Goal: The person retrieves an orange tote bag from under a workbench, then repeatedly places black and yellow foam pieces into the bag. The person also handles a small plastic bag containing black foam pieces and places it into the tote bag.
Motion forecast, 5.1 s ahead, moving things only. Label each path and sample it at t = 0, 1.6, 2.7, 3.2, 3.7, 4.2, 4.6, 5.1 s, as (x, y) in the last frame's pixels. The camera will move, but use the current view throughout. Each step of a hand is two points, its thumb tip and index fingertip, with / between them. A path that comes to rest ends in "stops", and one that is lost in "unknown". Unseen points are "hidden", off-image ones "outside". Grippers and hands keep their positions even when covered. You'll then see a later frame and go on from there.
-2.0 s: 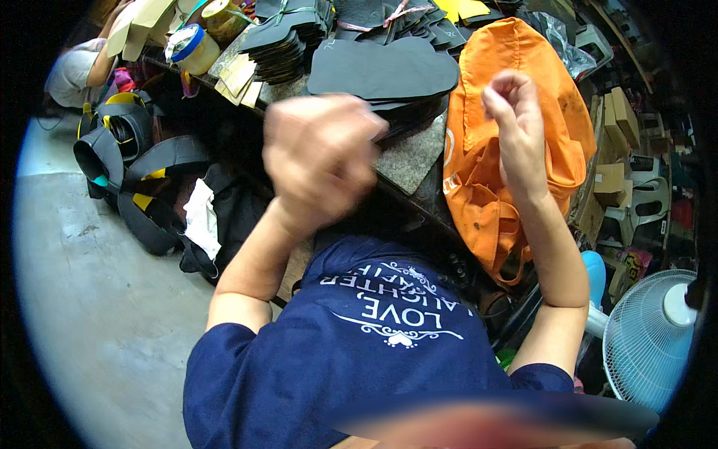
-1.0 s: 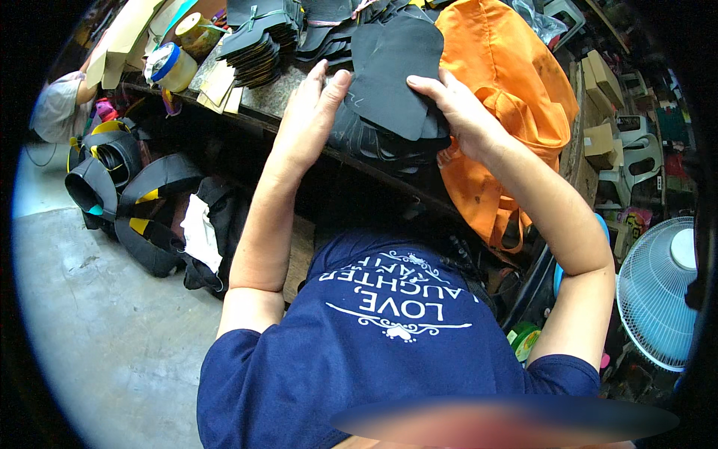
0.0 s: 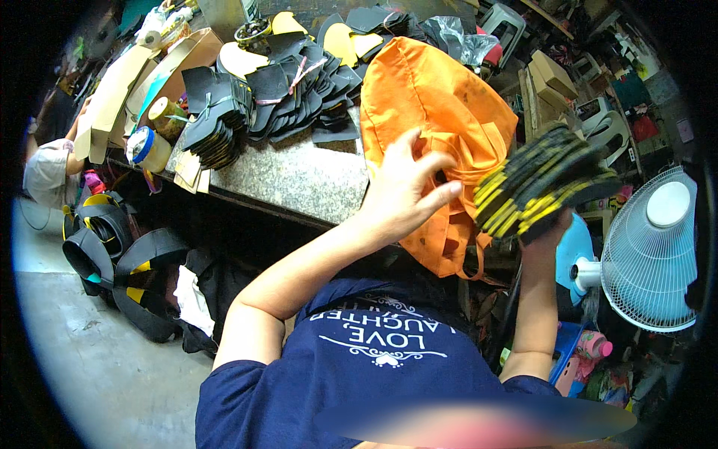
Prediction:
orange tote bag: (438, 129) (472, 153) (529, 107) (555, 159) (500, 232) (486, 191) stops
stack of black and yellow foam pieces: (544, 182) (451, 134) hidden hidden hidden hidden hidden hidden
larger clear plastic bag: (458, 40) (458, 40) (458, 40) (458, 40) (458, 40) (446, 33) stops
left hand: (455, 197)/(449, 157) (454, 74)/(511, 36) (544, 217)/(581, 205) (522, 176)/(545, 167) (497, 204)/(504, 210) (497, 229)/(497, 224) (492, 231)/(494, 226) (496, 241)/(496, 231)
right hand: (567, 208)/(541, 163) (442, 150)/(476, 92) (599, 74)/(585, 48) (597, 147)/(603, 135) (517, 124)/(518, 120) (445, 44)/(449, 31) (471, 36)/(469, 30) (434, 36)/(445, 26)

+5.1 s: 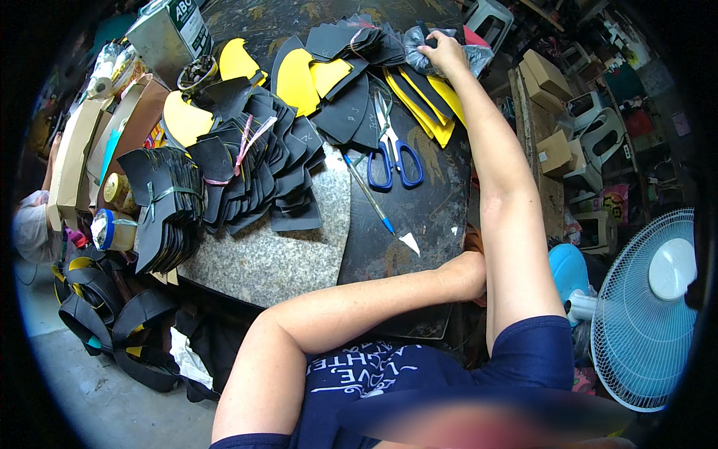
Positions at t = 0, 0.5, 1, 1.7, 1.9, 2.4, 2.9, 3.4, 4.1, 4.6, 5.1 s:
orange tote bag: (473, 241) (477, 241) (476, 242) (477, 245) (477, 243) (476, 242) (477, 243) (475, 247) (472, 277) (475, 277) (461, 268)
larger clear plastic bag: (424, 47) (441, 25) (434, 98) (389, 195) (400, 190) stops
small plastic bag of black pieces: (476, 58) (476, 58) (476, 58) (476, 58) (476, 58) (464, 63) (439, 61) (351, 175) (343, 211) (348, 260) (348, 260)
left hand: (484, 293)/(485, 280) (482, 285)/(482, 278) (484, 283)/(485, 280) (482, 284)/(482, 280) (483, 284)/(483, 280) (484, 284)/(484, 280) (482, 284)/(484, 280) (475, 299)/(477, 292) (446, 339)/(443, 331) (457, 329)/(458, 322) (441, 346)/(440, 335)
right hand: (415, 48)/(428, 35) (462, 20)/(470, 14) (469, 82)/(475, 74) (359, 189)/(354, 158) (400, 129)/(373, 100) (455, 74)/(462, 57) (456, 65)/(448, 50) (397, 165)/(394, 139) (367, 100)/(362, 94) (454, 195)/(444, 165) (446, 300)/(441, 288)

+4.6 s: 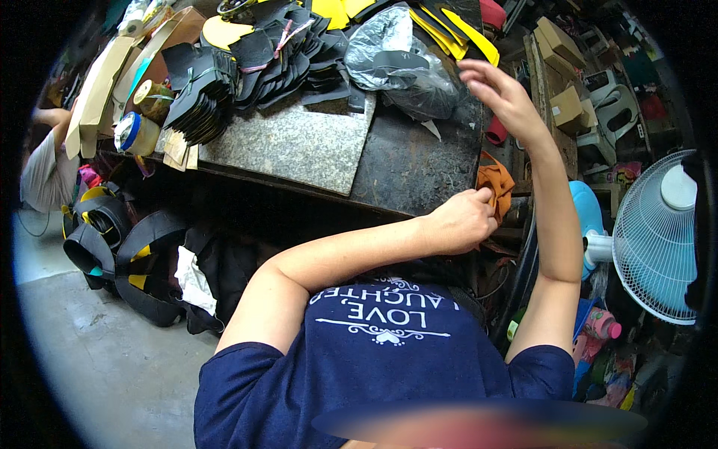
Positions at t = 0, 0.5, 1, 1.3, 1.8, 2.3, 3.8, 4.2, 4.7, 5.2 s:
orange tote bag: (495, 183) (480, 189) (483, 207) (486, 221) stops
larger clear plastic bag: (424, 90) (424, 90) (424, 90) (430, 94) (428, 98) (452, 114) (436, 131) (451, 118) (455, 126) (462, 135)
left hand: (479, 237)/(479, 229) (461, 263)/(460, 253) (476, 257)/(476, 249) (436, 83)/(453, 48) (370, 91)/(381, 70) (431, 112)/(442, 78) (387, 150)/(423, 99) (403, 146)/(445, 98) (409, 150)/(445, 82) (449, 178)/(464, 128)
right hand: (470, 84)/(459, 64) (464, 224)/(459, 214) (496, 133)/(490, 128) (435, 74)/(431, 56) (476, 90)/(475, 85) (464, 104)/(467, 74) (479, 121)/(476, 114) (462, 155)/(447, 137) (478, 146)/(480, 104) (436, 158)/(455, 105)

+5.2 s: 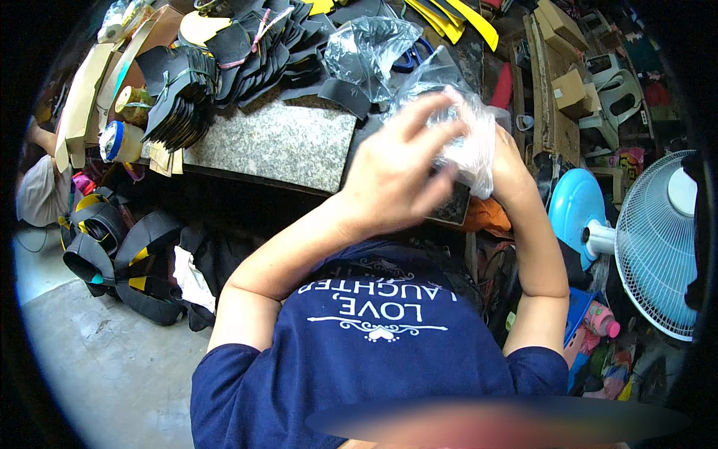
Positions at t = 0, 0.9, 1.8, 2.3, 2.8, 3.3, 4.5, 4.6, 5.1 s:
larger clear plastic bag: (458, 123) (450, 113) (446, 110) (446, 98) (448, 81) (438, 74) (378, 83) (370, 85) (355, 91)
bundle of black foam strips: (445, 115) (438, 102) (434, 104) (434, 83) (437, 72) (440, 73) (457, 109) (457, 107) (445, 97)
left hand: (443, 174)/(459, 120) (405, 60)/(409, 57) (426, 84)/(421, 60) (414, 67)/(411, 52) (415, 51)/(408, 48) (384, 29)/(400, 30) (286, 61)/(295, 58) (277, 76)/(273, 57) (342, 107)/(355, 71)
right hand: (431, 148)/(450, 91) (441, 134)/(449, 88) (430, 131)/(431, 78) (430, 108)/(433, 61) (456, 70)/(443, 54) (453, 79)/(437, 68) (446, 119)/(433, 86) (443, 119)/(433, 79) (457, 111)/(448, 107)

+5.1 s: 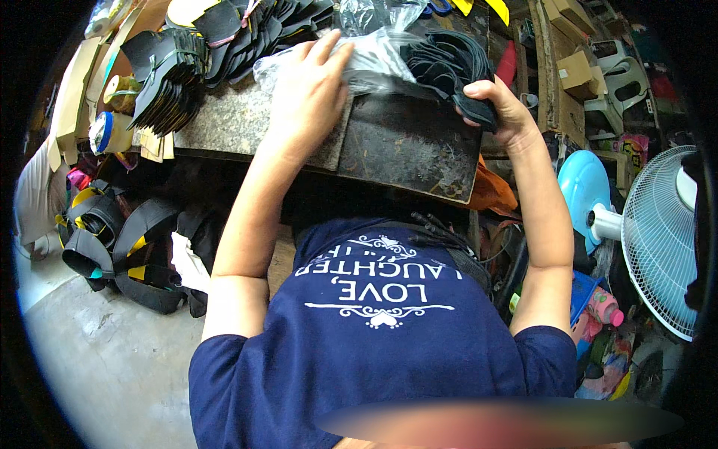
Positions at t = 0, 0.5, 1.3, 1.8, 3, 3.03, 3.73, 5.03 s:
larger clear plastic bag: (353, 64) (335, 78) (299, 75) stops
small plastic bag of black pieces: (379, 13) (379, 13) (379, 13) (379, 13) outside outside outside outside
bundle of black foam strips: (451, 70) (455, 67) (401, 96) (405, 100) stops
left hand: (340, 81)/(353, 43) (374, 104)/(370, 63) (363, 138)/(364, 114) (367, 138)/(364, 123) (369, 143)/(365, 133) (369, 144)/(365, 133) (369, 145)/(363, 133) (365, 140)/(362, 129)
right hand: (463, 85)/(453, 81) (479, 73)/(465, 79) (420, 137)/(401, 62) (416, 156)/(412, 61) (386, 8)/outside (397, 2)/outside outside (413, 22)/(409, 2)

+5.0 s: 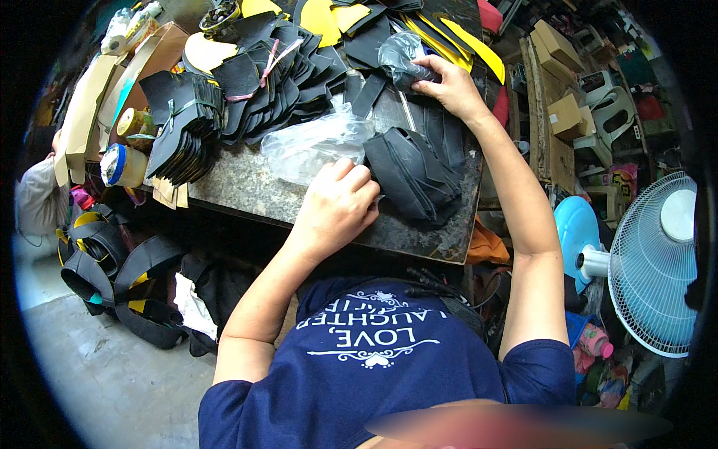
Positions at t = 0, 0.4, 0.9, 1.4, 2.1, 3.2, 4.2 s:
larger clear plastic bag: (314, 144) (314, 144) (314, 144) (314, 144) (314, 144) (319, 167) (297, 176)
small plastic bag of black pieces: (404, 58) (410, 59) (441, 51) (423, 75) (415, 90) (432, 120) (432, 120)
left hand: (371, 205)/(369, 196) (371, 207)/(370, 196) (370, 205)/(369, 196) (349, 177)/(345, 166) (317, 151)/(310, 117) (327, 170)/(329, 147) (352, 188)/(346, 169)
right hand: (416, 85)/(414, 63) (427, 90)/(425, 67) (472, 48)/(458, 39) (449, 64)/(441, 50) (421, 117)/(411, 89) (434, 181)/(430, 138) (445, 177)/(441, 139)

